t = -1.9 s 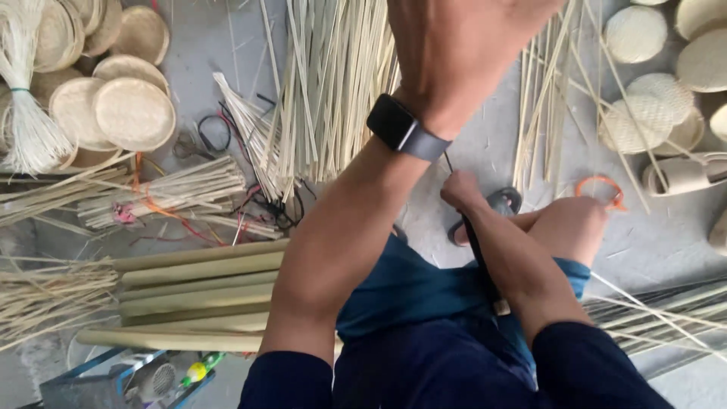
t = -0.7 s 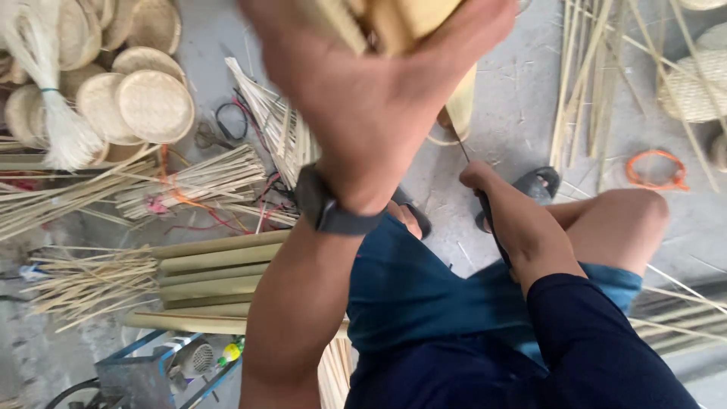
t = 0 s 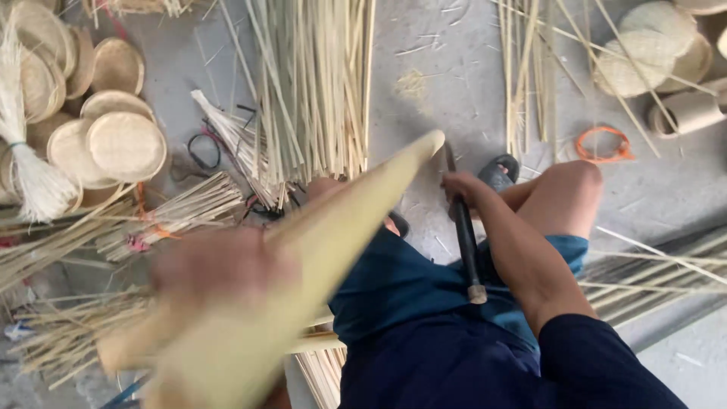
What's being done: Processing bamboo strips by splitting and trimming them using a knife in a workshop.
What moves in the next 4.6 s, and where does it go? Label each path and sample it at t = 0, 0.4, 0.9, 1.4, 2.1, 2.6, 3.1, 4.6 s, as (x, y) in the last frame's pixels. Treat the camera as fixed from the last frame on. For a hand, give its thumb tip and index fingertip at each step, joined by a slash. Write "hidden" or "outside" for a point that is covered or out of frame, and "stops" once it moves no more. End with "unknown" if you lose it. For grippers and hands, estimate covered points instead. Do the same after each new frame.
long knife with black handle: (463, 225) (495, 219) (486, 220) (482, 219) (579, 211) (562, 235) (522, 237) (699, 316)
wide curved bamboo section: (307, 273) (364, 292) stops
narrow bamboo strip: hidden (306, 243) (300, 234) (268, 190) (385, 30) (431, 54) (466, 41) outside
left hand: (189, 326)/(243, 273) outside/(302, 364) (176, 378)/(258, 258) outside/(114, 395) outside (447, 4)/outside (469, 42)/(466, 12) (445, 95)/(453, 92)
right hand: (446, 191)/(444, 189) (469, 159)/(467, 169) (449, 163)/(463, 180) (456, 169)/(448, 173) (599, 153)/(579, 123) (651, 182)/(545, 27) (538, 153)/(498, 4) outside/(634, 120)

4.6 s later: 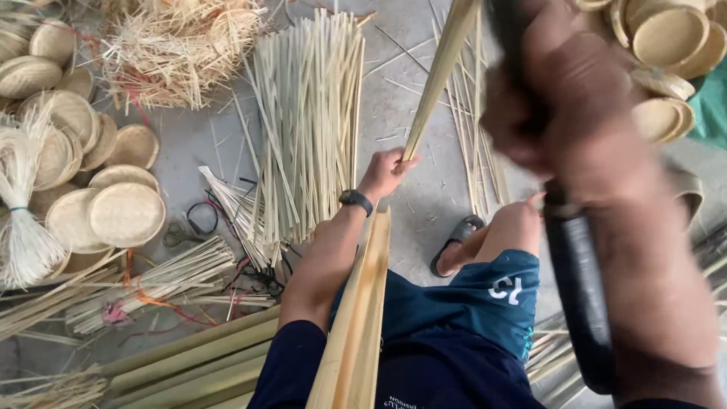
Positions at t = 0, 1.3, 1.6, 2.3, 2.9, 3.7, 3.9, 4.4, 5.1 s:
long knife with black handle: (559, 204) (462, 263) (453, 261) (470, 284) (477, 287) (535, 290) (529, 301) (503, 304) (478, 312)
wide curved bamboo section: (358, 312) (358, 312) (358, 312) (358, 312) (358, 312) (358, 312) (358, 312) (269, 169) (308, 117)
narrow bamboo strip: (443, 62) (402, 119) (404, 124) (391, 132) (381, 102) hidden hidden hidden hidden
left hand: (411, 159)/(417, 157) (383, 42)/(382, 57) (383, 83)/(399, 86) (369, 26)/(369, 56) (380, 92)/(389, 96) (281, 144)/(249, 139) (322, 277)/(343, 216) (213, 194)/(231, 131) (304, 130)/(294, 64)
right hand: (543, 37)/(500, 110) (419, 178)/(405, 180) (407, 177)/(397, 193) (409, 196)/(407, 182) (426, 192)/(424, 214) (500, 227)/(502, 234) (501, 235)/(493, 233) (460, 242)/(449, 236) (388, 253)/(397, 223)

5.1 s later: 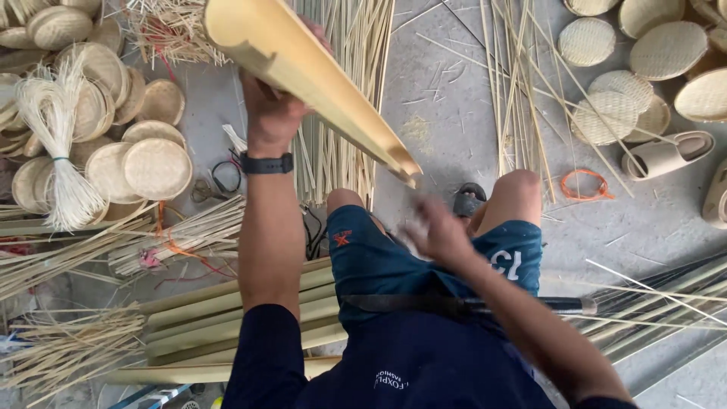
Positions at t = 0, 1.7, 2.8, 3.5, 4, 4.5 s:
wide curved bamboo section: (312, 85) (373, 298) stops
thin flexible bamboo strip: hidden (463, 84) (440, 67) (390, 85) (328, 81) (515, 121)
left hand: (307, 101)/(297, 22) (300, 102)/(306, 89) (444, 60)/(444, 52) (372, 49)/(373, 46) (272, 43)/(268, 45) (286, 111)/(281, 97)
right hand: (399, 232)/(411, 201) outside/(715, 39) (483, 34)/(484, 35) unknown

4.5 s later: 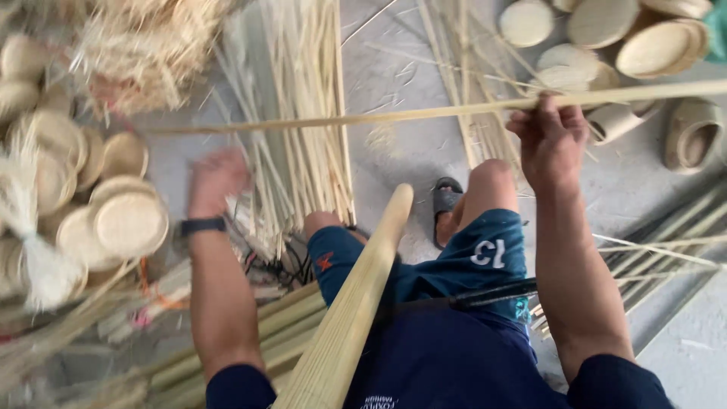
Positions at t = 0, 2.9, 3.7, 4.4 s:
long knife with black handle: (471, 299) (501, 238) (432, 195) (434, 196)
wide curved bamboo section: (358, 301) (347, 80) (382, 57) (381, 49)
left hand: (234, 148)/(228, 137) (310, 42)/(305, 32) (368, 93)/(351, 70) (394, 93)/(278, 34)
right hand: (547, 97)/(539, 97) (459, 167)/(454, 118) (382, 153)/(382, 11) (387, 149)/(383, 10)

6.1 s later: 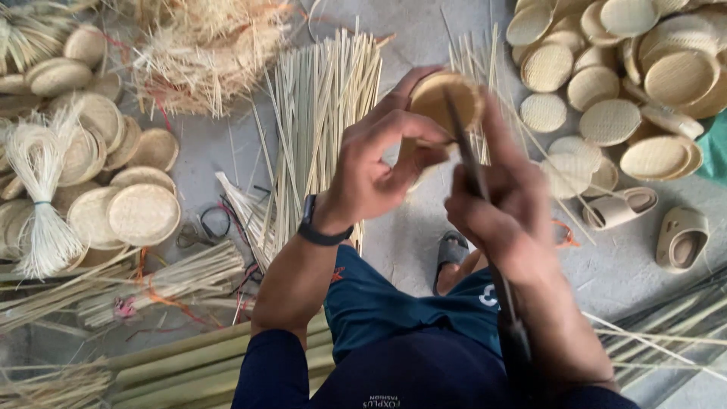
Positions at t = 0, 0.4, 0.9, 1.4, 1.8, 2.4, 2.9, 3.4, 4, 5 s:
long knife with black handle: (494, 256) (478, 278) (492, 249) (491, 250) (492, 251) (476, 280) (495, 253) (490, 256) (470, 287) (498, 257)
wide curved bamboo section: (434, 119) (428, 118) (433, 126) (433, 128) (436, 117) (430, 117) (428, 130) (430, 130) (423, 119) (443, 134)
left hand: (445, 157)/(440, 139) (448, 140)/(430, 114) (443, 146)/(434, 125) (440, 147)/(434, 133) (444, 144)/(438, 129) (449, 132)/(433, 118) (431, 144)/(428, 124) (432, 153)/(433, 133) (439, 140)/(415, 132) (457, 158)/(447, 139)
right hand: (465, 211)/(482, 94) (438, 186)/(457, 109) (460, 194)/(480, 88) (458, 199)/(481, 91) (459, 202)/(477, 101) (438, 194)/(449, 129) (461, 196)/(477, 90) (457, 199)/(476, 95) (424, 197)/(438, 141) (469, 207)/(491, 97)

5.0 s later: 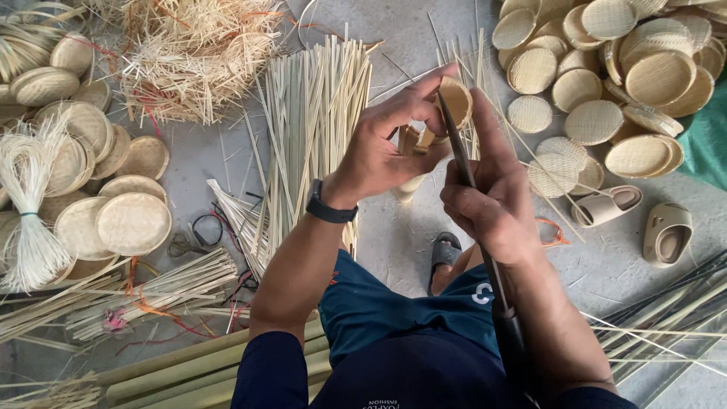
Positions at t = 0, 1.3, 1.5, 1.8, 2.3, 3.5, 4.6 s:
long knife with black handle: (487, 250) (469, 279) (497, 268) (488, 254) (485, 259) (495, 257) (505, 272)
wide curved bamboo section: (432, 131) (420, 125) (423, 138) (436, 150) (430, 156) (434, 157) (449, 168)
left hand: (445, 155)/(435, 135) (421, 114)/(412, 104) (427, 124)/(418, 115) (447, 151)/(440, 135) (438, 163)/(436, 138) (448, 150)/(439, 130) (456, 145)/(467, 132)
right hand: (458, 202)/(477, 94) (426, 206)/(432, 145) (460, 220)/(462, 124) (455, 201)/(477, 92) (452, 202)/(470, 100) (463, 197)/(481, 90) (471, 204)/(493, 90)

